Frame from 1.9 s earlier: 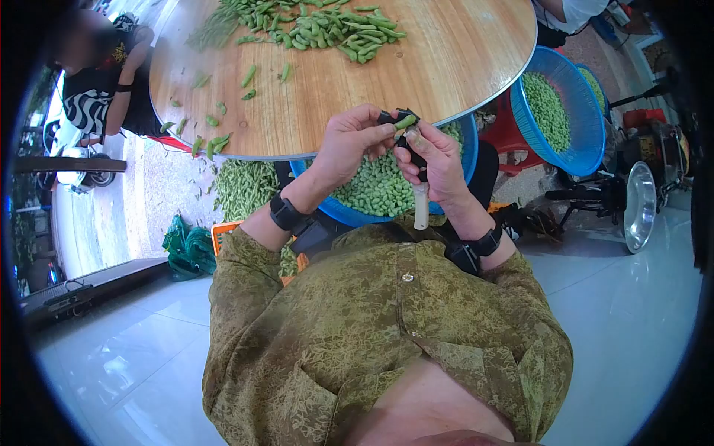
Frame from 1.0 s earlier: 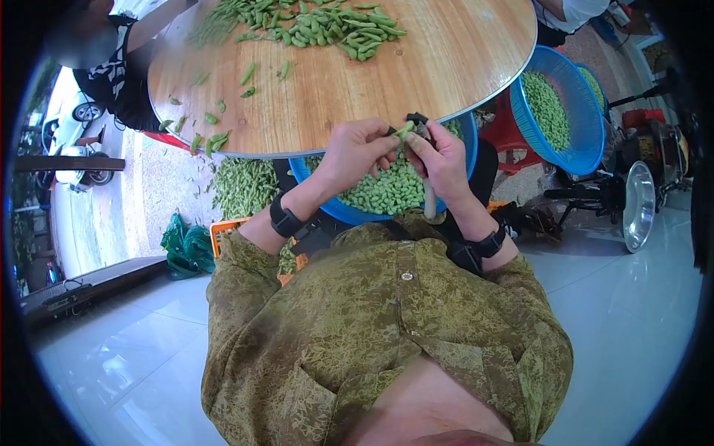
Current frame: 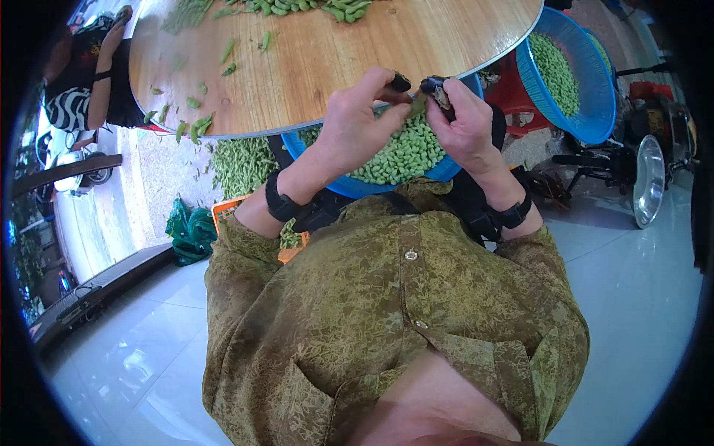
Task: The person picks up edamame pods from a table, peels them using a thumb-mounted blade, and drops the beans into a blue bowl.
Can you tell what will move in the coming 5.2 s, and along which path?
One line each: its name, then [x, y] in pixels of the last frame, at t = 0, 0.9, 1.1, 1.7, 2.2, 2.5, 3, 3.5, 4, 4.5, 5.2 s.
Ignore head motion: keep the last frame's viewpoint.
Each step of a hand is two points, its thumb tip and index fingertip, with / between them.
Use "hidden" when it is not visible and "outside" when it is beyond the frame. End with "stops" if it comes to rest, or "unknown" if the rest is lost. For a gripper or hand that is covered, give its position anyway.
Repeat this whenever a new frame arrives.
small knife with white handle: [444, 103] [471, 120] [477, 130] [489, 134] [483, 121] [460, 92] [442, 80] [437, 79] [439, 79] [443, 84] [441, 131]
left hand: [401, 109]/[398, 85] [397, 182]/[400, 179] [393, 170]/[393, 162] [394, 173]/[396, 170] [307, 162]/[305, 158] [237, 176]/[247, 171] [261, 45]/[259, 33] [198, 27]/[199, 22] [215, 10]/[210, 13] outside [388, 61]/[390, 57]
right hand: [429, 101]/[434, 89] [450, 118]/[459, 116] [459, 127]/[465, 125] [473, 129]/[476, 126] [466, 115]/[465, 109] [462, 43]/[450, 36] [438, 32]/[430, 23] [432, 30]/[429, 27] [432, 31]/[426, 24] [433, 34]/[428, 26] [431, 72]/[411, 74]

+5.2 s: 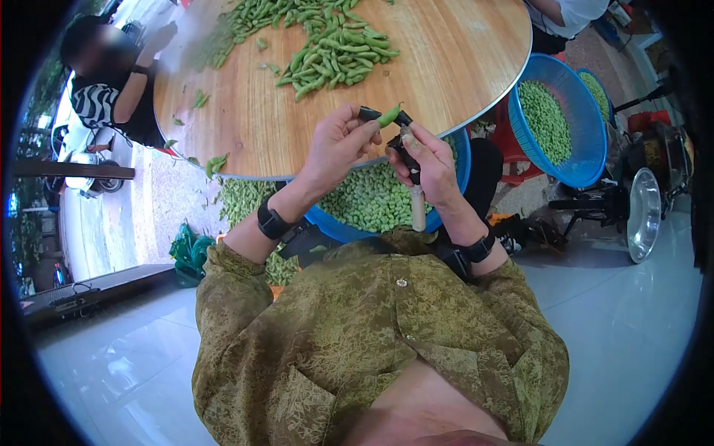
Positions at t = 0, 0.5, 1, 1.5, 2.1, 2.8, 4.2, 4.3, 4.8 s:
small knife with white handle: [416, 187] [383, 182] [401, 199] [429, 226] [427, 228] [425, 212] [420, 199] [423, 203] [440, 209]
green edamame pod: [388, 116] [363, 115] [382, 134] [395, 166] [394, 161] [390, 172] [383, 189] [386, 191] [407, 186]
left hand: [374, 125]/[377, 121] [351, 126]/[354, 118] [368, 142]/[370, 136] [390, 178]/[383, 171] [382, 170]/[380, 169] [378, 172]/[378, 184] [385, 195]/[389, 181] [385, 195]/[390, 180] [377, 198]/[386, 180]
right hand: [408, 135]/[393, 136] [379, 128]/[358, 112] [394, 146]/[374, 132] [418, 167]/[393, 160] [414, 169]/[392, 162] [394, 186]/[399, 186] [394, 187]/[405, 192] [396, 188]/[408, 193] [419, 175]/[424, 181]

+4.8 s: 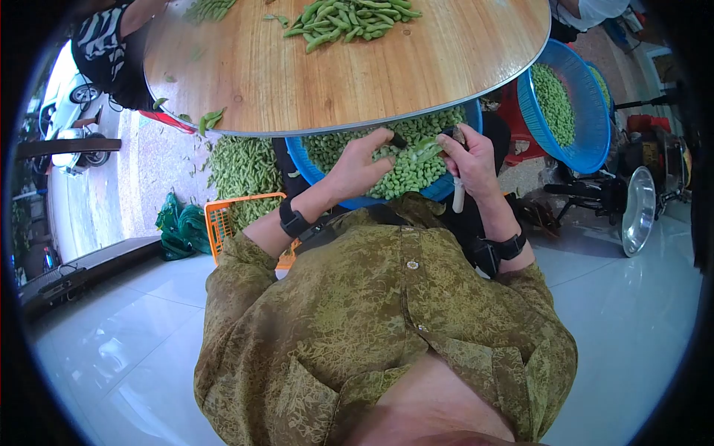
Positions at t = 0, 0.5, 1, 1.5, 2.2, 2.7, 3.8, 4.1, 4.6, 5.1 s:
small knife with white handle: [459, 176] [454, 173] [442, 179] [427, 173] [418, 176] [423, 177] [428, 177] [431, 169] [433, 166] [430, 183]
green edamame pod: hidden hidden hidden hidden [396, 101] [399, 107] [400, 110] [402, 119] [398, 132] [400, 129]
left hand: [391, 160]/[401, 142] [394, 156]/[393, 144] [274, 153]/[267, 144] [313, 48]/[307, 42] [383, 105]/[384, 111] [382, 108]/[383, 114] [387, 110]/[393, 111] [392, 122]/[395, 119] [394, 135]/[397, 132] [395, 132]/[399, 134]
right hand: [438, 139]/[443, 146] [437, 131]/[443, 140] [431, 134]/[418, 133] [422, 117]/[402, 121] [414, 113]/[386, 107] [415, 116]/[388, 103] [407, 127]/[399, 130] [414, 119]/[412, 125] [409, 131]/[407, 129] [415, 136]/[395, 121]

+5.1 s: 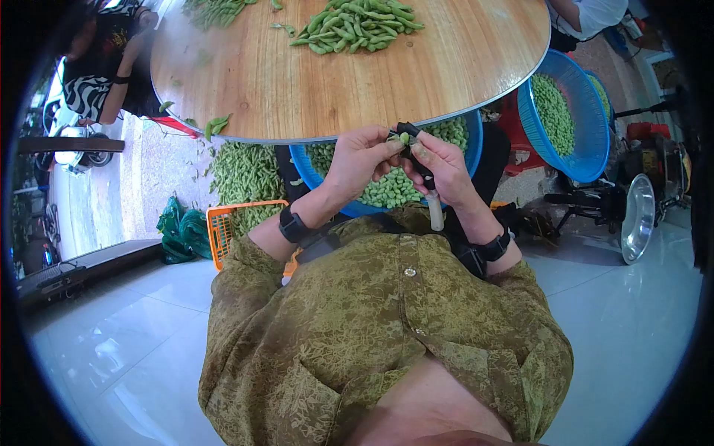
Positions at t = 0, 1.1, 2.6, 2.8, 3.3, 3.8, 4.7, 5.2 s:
small knife with white handle: [431, 192] [422, 157] [417, 174] [419, 180] [420, 184] [429, 188] [426, 144] [425, 150]
green edamame pod: [402, 139] [386, 152] hidden hidden hidden hidden hidden hidden
green edamame pod: hidden hidden [363, 78] [393, 108] [397, 117] [402, 125] [409, 143] [391, 160]
left hand: [397, 142]/[401, 144] [380, 150]/[378, 151] [345, 91]/[347, 82] [381, 120]/[386, 111] [384, 127]/[388, 121] [392, 135]/[391, 128] [400, 154]/[398, 148] [360, 173]/[370, 163]
right hand: [417, 146]/[397, 131] [405, 161]/[408, 154] [412, 115]/[388, 100] [416, 121]/[389, 104] [411, 130]/[389, 123] [420, 129]/[399, 124] [411, 140]/[415, 131] [400, 158]/[401, 142]

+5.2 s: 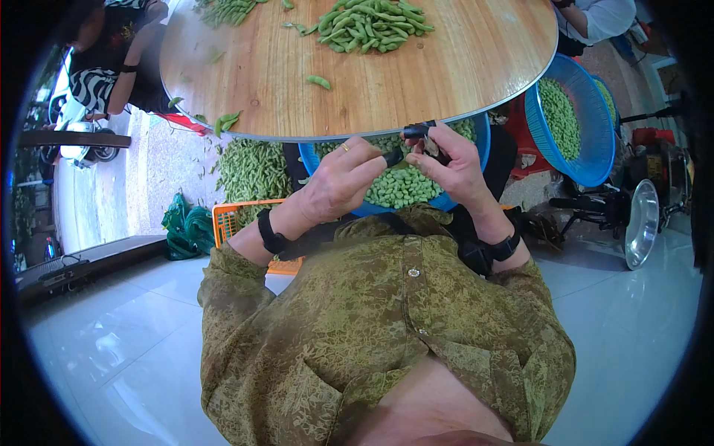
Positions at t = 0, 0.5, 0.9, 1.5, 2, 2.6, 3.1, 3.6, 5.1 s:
small knife with white handle: [435, 151] [418, 154] [410, 164] [431, 164] [430, 172] [423, 179] [457, 160] [563, 194] [427, 188]
green edamame pod: [402, 159] [389, 173] [384, 177] [354, 243] [334, 140] [278, 154] hidden hidden hidden
green edamame pod: [319, 81] [319, 81] [319, 81] [319, 81] [319, 81] [319, 81] [319, 81] [320, 83] [398, 130]
strip of black tape: hidden hidden hidden [392, 170] [360, 135] [348, 170] [385, 119] hidden hidden
left hand: [370, 172]/[381, 162] [370, 176]/[375, 167] [376, 177]/[381, 167] [345, 231]/[386, 201] [316, 150]/[339, 114] [264, 157]/[272, 148] [233, 154]/[235, 150] [313, 88]/[317, 77] [390, 141]/[391, 133]
right hand: [410, 158]/[411, 142] [398, 157]/[397, 148] [388, 167]/[386, 158] [426, 129]/[420, 120] [425, 159]/[420, 146] [418, 173]/[417, 161] [441, 138]/[438, 124] [580, 164]/[582, 160] [414, 137]/[389, 131]

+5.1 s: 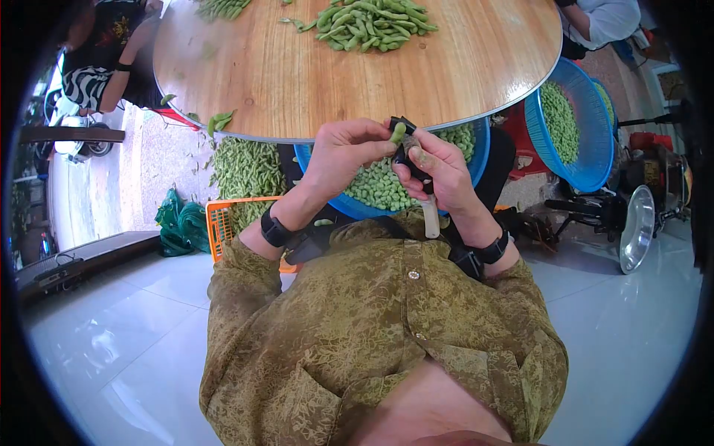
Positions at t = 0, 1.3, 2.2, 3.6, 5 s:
small knife with white handle: [427, 197] [429, 191] [412, 167] [431, 189] [426, 193]
green edamame pod: [397, 134] [402, 132] [398, 164] hidden hidden
left hand: [390, 147]/[391, 138] [394, 146]/[395, 144] [390, 168]/[403, 170] [327, 53]/[321, 51] [392, 134]/[391, 129]
right hand: [416, 145]/[389, 137] [410, 151]/[405, 148] [404, 169]/[415, 165] [415, 147]/[407, 158] [420, 138]/[397, 128]

